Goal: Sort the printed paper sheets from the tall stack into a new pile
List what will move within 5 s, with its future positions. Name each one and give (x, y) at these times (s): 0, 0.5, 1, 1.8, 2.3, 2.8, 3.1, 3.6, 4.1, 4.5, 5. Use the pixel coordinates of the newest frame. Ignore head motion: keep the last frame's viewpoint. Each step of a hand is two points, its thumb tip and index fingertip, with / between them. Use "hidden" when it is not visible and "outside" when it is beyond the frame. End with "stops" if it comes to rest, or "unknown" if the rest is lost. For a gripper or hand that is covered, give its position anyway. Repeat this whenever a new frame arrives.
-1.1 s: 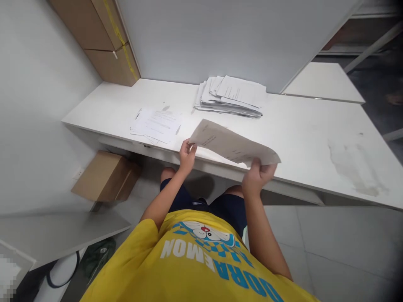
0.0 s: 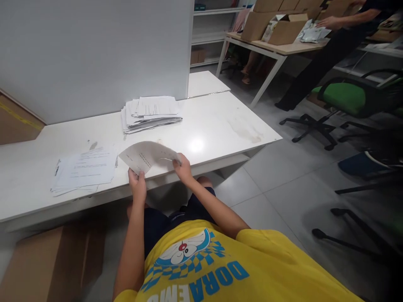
printed paper set with sparse text: (150, 157) (158, 161) (169, 169) (181, 158) (180, 157) (193, 157) (181, 116) (159, 114) stops
printed paper set with paragraphs: hidden hidden (96, 171) (96, 171) (96, 171) (96, 171) (96, 171) (96, 171) (96, 171) (119, 173) (140, 177)
left hand: (142, 170)/(135, 163) (145, 171)/(140, 164) (154, 177)/(144, 166) (165, 162)/(163, 152) (172, 148)/(170, 139) (173, 154)/(161, 139) (172, 157)/(162, 144) (173, 158)/(164, 145) (162, 164)/(150, 153) (123, 198)/(126, 188) (132, 196)/(133, 181)
right hand: (173, 160)/(171, 158) (175, 163)/(173, 161) (186, 174)/(187, 165) (196, 160)/(194, 151) (196, 158)/(194, 152) (211, 160)/(212, 156) (197, 125)/(196, 122) (175, 115)/(182, 101) (203, 146)/(200, 140) (203, 157)/(202, 148) (202, 157)/(200, 149)

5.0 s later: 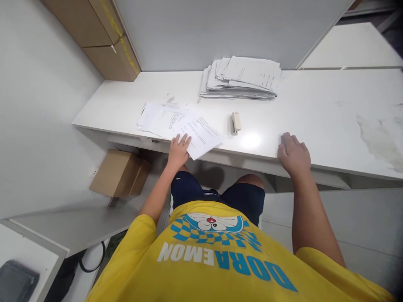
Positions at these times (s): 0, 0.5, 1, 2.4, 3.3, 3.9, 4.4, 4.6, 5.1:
printed paper set with paragraphs: (198, 136) (210, 156) (227, 161) (229, 158) (267, 126) (257, 131) (247, 135) (244, 146) (255, 144)
left hand: (185, 149)/(191, 137) (190, 152)/(193, 151) (213, 167)/(205, 171) (205, 161)/(198, 150) (226, 132)/(227, 120) (226, 124)/(224, 120) (219, 120)/(215, 115) (214, 124)/(213, 117) (227, 131)/(230, 124)
right hand: (280, 145)/(281, 134) (262, 163)/(256, 157) (242, 164)/(234, 159) (244, 169)/(245, 161) (280, 143)/(287, 135) (281, 141)/(287, 135) (275, 144)/(281, 133) (273, 147)/(280, 136) (283, 149)/(295, 136)

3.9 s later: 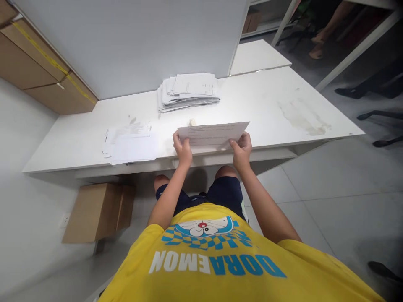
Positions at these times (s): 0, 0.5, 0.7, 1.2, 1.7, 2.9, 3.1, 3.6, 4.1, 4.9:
printed paper set with paragraphs: (212, 135) (207, 140) (209, 149) (217, 145) (216, 139) (215, 136) (220, 137) (205, 86) (191, 85) (193, 84)
mostly blank paper set: (135, 148) (135, 148) (135, 148) (135, 148) (135, 148) (135, 148) (135, 148) (135, 148) (135, 148) (147, 141)
left hand: (186, 136)/(183, 132) (180, 134)/(176, 130) (179, 137)/(176, 131) (191, 140)/(192, 134) (198, 142)/(194, 127) (193, 138)/(199, 129) (198, 133)/(195, 119) (197, 136)/(194, 123) (196, 136)/(193, 123) (193, 136)/(191, 123)
right hand: (231, 139)/(235, 132) (230, 142)/(232, 131) (230, 144)/(233, 133) (239, 143)/(244, 130) (239, 139)/(242, 129) (236, 136)/(236, 128) (241, 135)/(241, 129) (226, 88)/(227, 81) (207, 89)/(213, 83) (150, 153)/(154, 136)

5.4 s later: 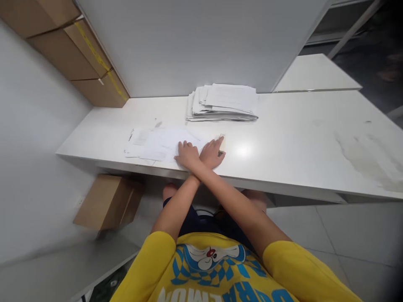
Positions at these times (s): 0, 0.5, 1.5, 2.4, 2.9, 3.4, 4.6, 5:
mostly blank paper set: (174, 145) (175, 146) (218, 127) (253, 169) (240, 183) (229, 185) (224, 154) (225, 147)
left hand: (222, 153)/(222, 137) (222, 153)/(223, 138) (224, 152)/(224, 137) (207, 170)/(222, 164) (203, 183)/(212, 179) (211, 181)/(209, 178) (199, 148)/(198, 145) (195, 143)/(191, 142)
right hand: (175, 156)/(179, 142) (175, 158)/(179, 143) (230, 148)/(228, 141) (282, 201)/(272, 187) (267, 201)/(257, 185) (257, 206)/(244, 193) (247, 167)/(248, 173) (247, 160)/(243, 156)

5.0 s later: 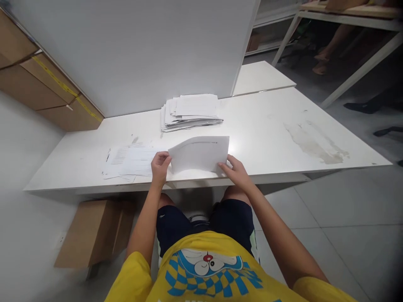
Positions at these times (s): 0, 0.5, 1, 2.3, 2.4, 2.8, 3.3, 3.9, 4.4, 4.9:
mostly blank paper set: (199, 154) (200, 158) (205, 171) (214, 164) (214, 163) (215, 165) (229, 98) (194, 108) stops
printed paper set with long lines: (139, 161) (139, 161) (139, 161) (139, 161) (139, 161) (139, 161) (139, 161) (139, 161) (144, 166) (174, 190)
left hand: (170, 156)/(168, 155) (177, 161)/(176, 159) (172, 156)/(175, 156) (205, 149)/(206, 141) (204, 149)/(205, 143) (205, 150)/(203, 140) (193, 149)/(194, 142) (195, 147)/(195, 143) (175, 185)/(168, 173) (181, 209)/(182, 211)
right hand: (220, 162)/(217, 159) (220, 165)/(217, 160) (228, 175)/(226, 170) (231, 170)/(232, 159) (232, 169)/(234, 158) (233, 169)/(234, 157) (246, 112)/(247, 103) (223, 113)/(229, 109) (233, 167)/(232, 158) (190, 199)/(187, 193)

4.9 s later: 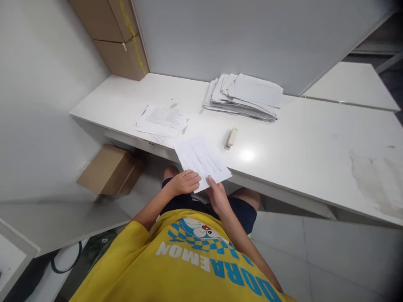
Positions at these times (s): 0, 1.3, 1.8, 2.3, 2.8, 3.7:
printed paper set with long lines: (201, 162) (272, 134) (256, 161) (249, 159) stops
left hand: (196, 181)/(195, 184) (225, 137)/(227, 136) (220, 150)/(221, 152) (230, 139)/(235, 127) (244, 132)/(248, 126) (244, 139)/(243, 130)
right hand: (208, 177)/(204, 171) (285, 148)/(290, 143) (275, 159)/(270, 155) (263, 160)/(263, 159) (264, 155)/(265, 155) (264, 158)/(264, 158)

